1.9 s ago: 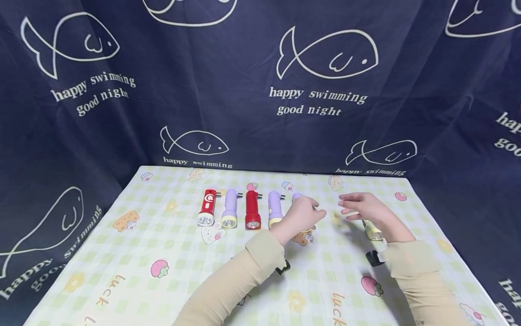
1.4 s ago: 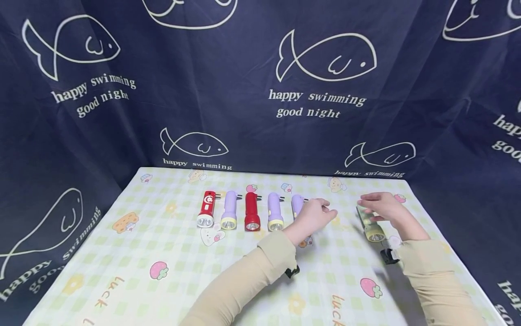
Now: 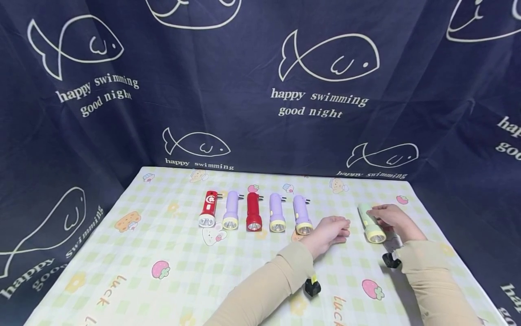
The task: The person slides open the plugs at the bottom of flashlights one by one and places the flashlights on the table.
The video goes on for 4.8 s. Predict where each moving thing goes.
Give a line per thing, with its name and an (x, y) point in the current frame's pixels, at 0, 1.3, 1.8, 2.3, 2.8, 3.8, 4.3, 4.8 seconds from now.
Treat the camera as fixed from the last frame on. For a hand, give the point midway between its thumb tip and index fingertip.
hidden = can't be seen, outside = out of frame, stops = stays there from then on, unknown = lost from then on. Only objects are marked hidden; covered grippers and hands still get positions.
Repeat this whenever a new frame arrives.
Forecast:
light green flashlight: (371, 223) (357, 221) (353, 216) (350, 212) (350, 214) (339, 209) (332, 210) (327, 210)
left hand: (356, 223) (363, 228) (359, 225) (355, 220) (353, 224) (341, 214) (335, 206) (330, 207)
right hand: (377, 213) (362, 208) (359, 203) (359, 200) (357, 200) (347, 194) (341, 196) (336, 196)

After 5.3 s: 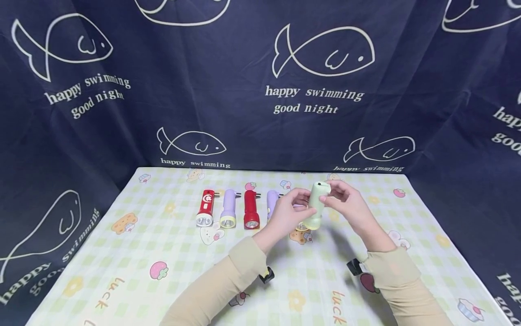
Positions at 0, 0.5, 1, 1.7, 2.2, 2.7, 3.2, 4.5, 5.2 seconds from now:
light green flashlight: (316, 205) (311, 207) (308, 208) (306, 209) (304, 211) (305, 213) (305, 213) (303, 215) (306, 209)
left hand: (320, 202) (315, 205) (312, 207) (309, 196) (309, 195) (312, 198) (314, 198) (313, 203) (316, 198)
right hand: (326, 193) (321, 194) (318, 194) (317, 198) (313, 201) (315, 203) (316, 201) (312, 204) (318, 195)

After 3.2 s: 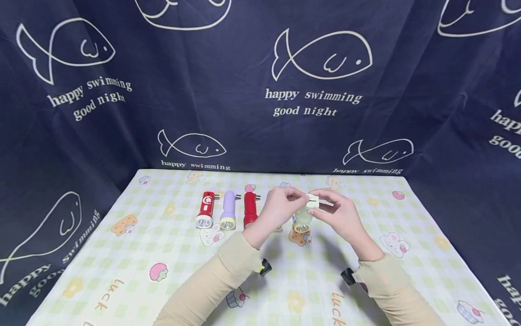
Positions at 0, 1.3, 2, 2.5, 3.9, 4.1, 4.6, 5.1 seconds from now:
light green flashlight: (304, 214) (302, 216) (306, 210) (308, 209) (308, 190) (309, 190) (316, 189) (327, 188)
left hand: (313, 199) (312, 204) (315, 199) (313, 202) (310, 182) (312, 180) (319, 181) (329, 193)
right hand: (316, 203) (311, 205) (317, 196) (321, 192) (319, 197) (320, 197) (327, 195) (337, 193)

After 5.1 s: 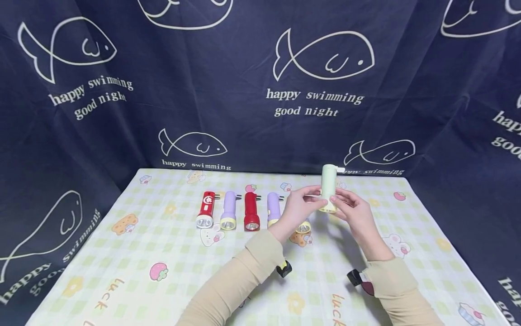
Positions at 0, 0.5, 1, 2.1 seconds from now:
light green flashlight: (328, 188) (329, 191) (329, 198) (329, 212)
left hand: (330, 193) (333, 197) (334, 202) (336, 219)
right hand: (338, 194) (340, 196) (342, 202) (340, 215)

